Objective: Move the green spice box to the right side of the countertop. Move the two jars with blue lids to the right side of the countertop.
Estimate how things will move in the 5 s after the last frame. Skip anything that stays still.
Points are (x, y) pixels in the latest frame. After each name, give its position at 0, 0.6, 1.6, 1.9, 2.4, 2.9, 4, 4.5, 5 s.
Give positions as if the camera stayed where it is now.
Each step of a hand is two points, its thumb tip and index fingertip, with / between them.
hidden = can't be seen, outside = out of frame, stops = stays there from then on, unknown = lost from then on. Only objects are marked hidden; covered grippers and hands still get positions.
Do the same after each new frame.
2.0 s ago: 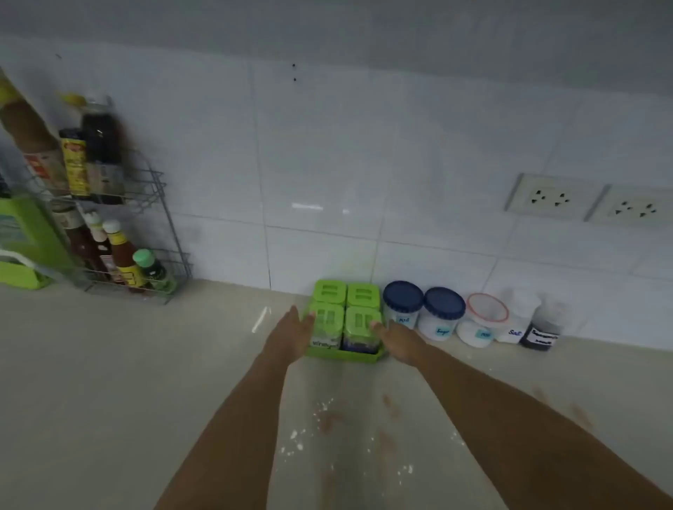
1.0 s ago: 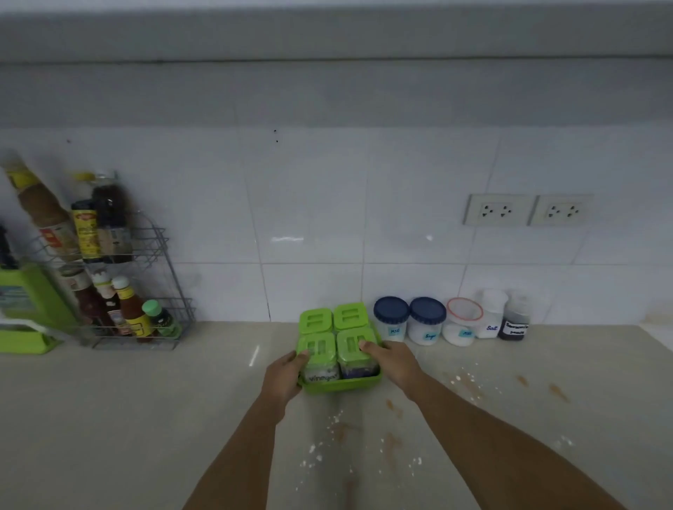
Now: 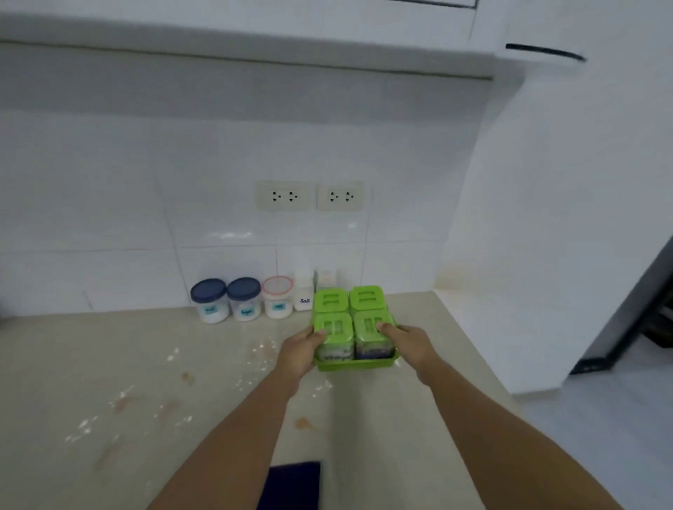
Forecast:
green spice box: (353, 327) (410, 351) (406, 341) stops
white jar with blue lid: (210, 300) (210, 300) (210, 300) (210, 300) (210, 300) (212, 296) (207, 313) (267, 341) (370, 405)
white sugar jar with blue lid: (245, 299) (245, 299) (245, 299) (245, 299) (245, 299) (241, 295) (253, 306) (316, 341) (428, 409)
left hand: (325, 336)/(327, 328) (391, 362)/(383, 356) (318, 344)/(298, 327) (243, 335)/(223, 318) (184, 318)/(165, 302) (214, 293)/(199, 274) (218, 304)/(197, 286) (282, 337)/(261, 307) (394, 409)/(363, 367)
right hand: (378, 326)/(378, 337) (432, 353)/(432, 359) (395, 320)/(412, 304) (312, 319)/(332, 291) (224, 313)/(249, 280) (221, 299)/(248, 282) (237, 306)/(261, 281) (302, 344)/(328, 317) (421, 413)/(440, 379)

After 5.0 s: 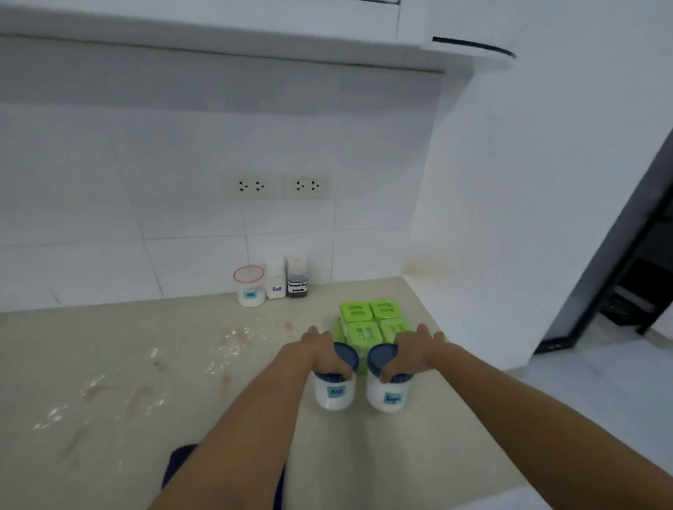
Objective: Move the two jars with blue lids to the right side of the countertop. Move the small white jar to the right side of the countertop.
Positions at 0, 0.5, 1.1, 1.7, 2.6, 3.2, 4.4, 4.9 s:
white jar with blue lid: (335, 378) (383, 384) (382, 378) (371, 368) stops
white sugar jar with blue lid: (388, 378) (430, 382) (423, 376) hidden hidden hidden (434, 365) (434, 365)
small white jar with red-rimmed lid: (250, 286) (250, 286) (250, 286) (250, 286) (248, 287) (252, 293) (377, 430) (377, 426)
left hand: (355, 377)/(329, 344) (403, 391)/(375, 357) (398, 383)/(373, 348) (225, 313)/(214, 302) (200, 322)/(198, 313) (211, 334)/(206, 320) (273, 471)/(276, 426) (283, 423)/(278, 394)
right hand: (378, 378)/(399, 350) (425, 386)/(442, 356) (418, 381)/(432, 358) (280, 310)/(296, 282) (228, 285)/(257, 266) (228, 290)/(261, 272) (345, 439)/(387, 404) (333, 395)/(382, 363)

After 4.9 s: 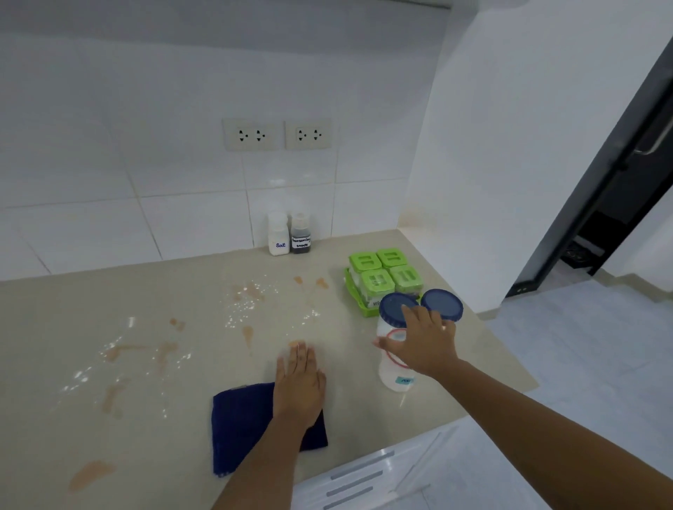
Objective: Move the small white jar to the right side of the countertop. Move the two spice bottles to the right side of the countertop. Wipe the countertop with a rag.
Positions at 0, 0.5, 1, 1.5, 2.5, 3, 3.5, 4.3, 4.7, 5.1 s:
small white jar with red-rimmed lid: (399, 362) (411, 368) stops
white salt bottle: (278, 233) (278, 233) (278, 233) (282, 234) (331, 321) (361, 321) stops
dark spice bottle with white cap: (301, 232) (301, 232) (301, 232) (300, 236) (375, 329) (391, 332) stops
dark blue rag: (261, 425) (261, 425) (261, 425) (261, 425) (261, 425) (261, 425) (261, 425) (261, 425) (262, 415) (166, 414)
left hand: (321, 364)/(308, 340) (273, 267)/(262, 253) (278, 226)/(269, 207) (286, 227)/(276, 214) (340, 309)/(325, 288) (375, 313)/(357, 293) (374, 314)/(358, 288) (189, 426)/(159, 404) outside outside
right hand: (372, 333)/(405, 306) (317, 257)/(336, 239) (294, 227)/(304, 209) (297, 231)/(304, 220) (374, 313)/(388, 308) (395, 319)/(404, 316) (394, 329)/(399, 321) (271, 402)/(263, 359) (232, 460)/(215, 427) (122, 451)/(116, 419)

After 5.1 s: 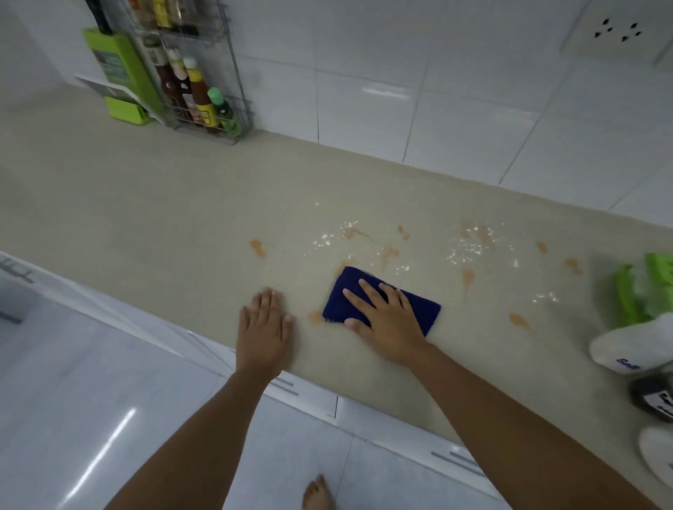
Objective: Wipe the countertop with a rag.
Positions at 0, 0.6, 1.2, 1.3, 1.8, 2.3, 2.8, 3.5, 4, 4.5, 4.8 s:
dark blue rag: (380, 306) (335, 318) (341, 283) (306, 279) (307, 256) (300, 222) (354, 249) (369, 248) (386, 264) (503, 335) (478, 309)
left hand: (287, 315)/(272, 290) (224, 272)/(204, 256) (221, 273)/(206, 256) (221, 273)/(207, 256) (221, 271)/(206, 255) (223, 271)/(209, 254) (222, 271)/(207, 255) (308, 256)/(301, 238) (308, 256)/(300, 239) (392, 270)/(383, 247) (410, 276)/(401, 254)
right hand: (349, 317)/(348, 287) (318, 333)/(318, 309) (335, 294)/(341, 274) (299, 290)/(301, 270) (311, 263)/(313, 244) (302, 221)/(306, 208) (356, 244)/(361, 229) (368, 251)/(370, 236) (375, 267)/(380, 249) (487, 327)/(496, 309) (460, 308)/(464, 289)

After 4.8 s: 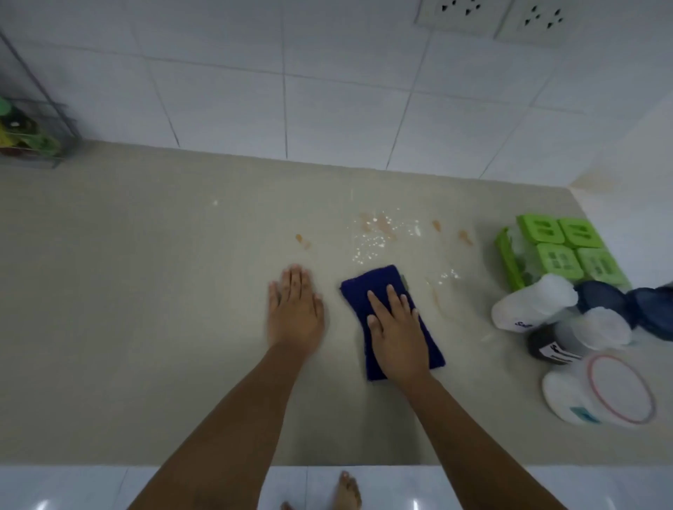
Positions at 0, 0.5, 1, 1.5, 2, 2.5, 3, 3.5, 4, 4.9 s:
dark blue rag: (390, 322) (422, 311) (476, 363) (446, 308) (441, 282) (392, 235) (406, 214) (421, 270) (344, 283) (328, 230)
left hand: (315, 296)/(302, 269) (316, 297)/(302, 270) (318, 298)/(302, 272) (314, 272)/(293, 250) (319, 271)/(295, 251) (289, 259)/(263, 240) (290, 258)/(264, 239) (290, 258)/(264, 239) (243, 258)/(223, 235) (199, 273)/(185, 250)
right hand: (373, 314)/(374, 291) (401, 299)/(409, 278) (460, 348)/(461, 325) (438, 291)/(450, 276) (437, 272)/(443, 255) (383, 229)/(387, 211) (393, 207)/(398, 192) (410, 267)/(407, 247) (333, 293)/(325, 271) (313, 227)/(315, 210)

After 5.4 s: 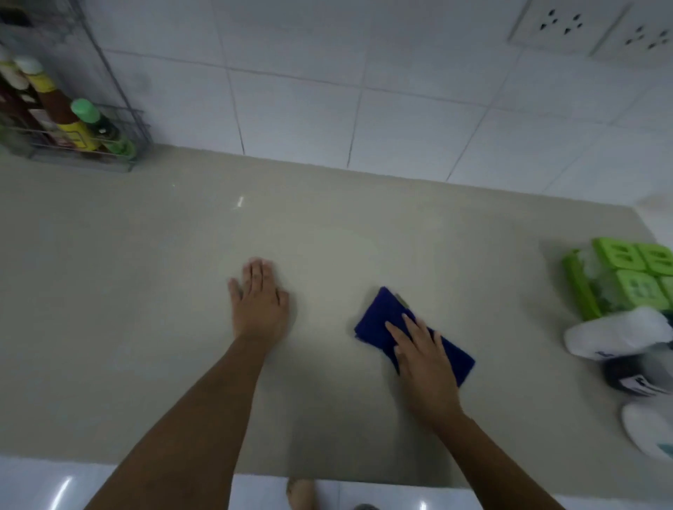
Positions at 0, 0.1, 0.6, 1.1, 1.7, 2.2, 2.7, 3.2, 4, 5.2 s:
dark blue rag: (412, 338) (451, 343) (459, 366) (543, 425) (379, 426) (277, 381) (451, 445) (529, 359) (464, 265) (445, 413)
left hand: (279, 289)/(263, 262) (298, 293)/(283, 267) (381, 370)/(364, 323) (335, 397)/(312, 351) (212, 386)/(189, 357) (162, 393)/(137, 363) (265, 381)/(248, 342) (385, 349)/(360, 313) (385, 346)/(356, 309) (345, 397)/(321, 354)
right hand: (402, 346)/(392, 322) (440, 344)/(433, 318) (434, 373)/(429, 346) (523, 423)/(509, 392) (361, 449)/(349, 411) (254, 395)/(252, 364) (429, 452)/(423, 414) (505, 345)/(512, 324) (448, 258)/(446, 242) (423, 436)/(408, 387)

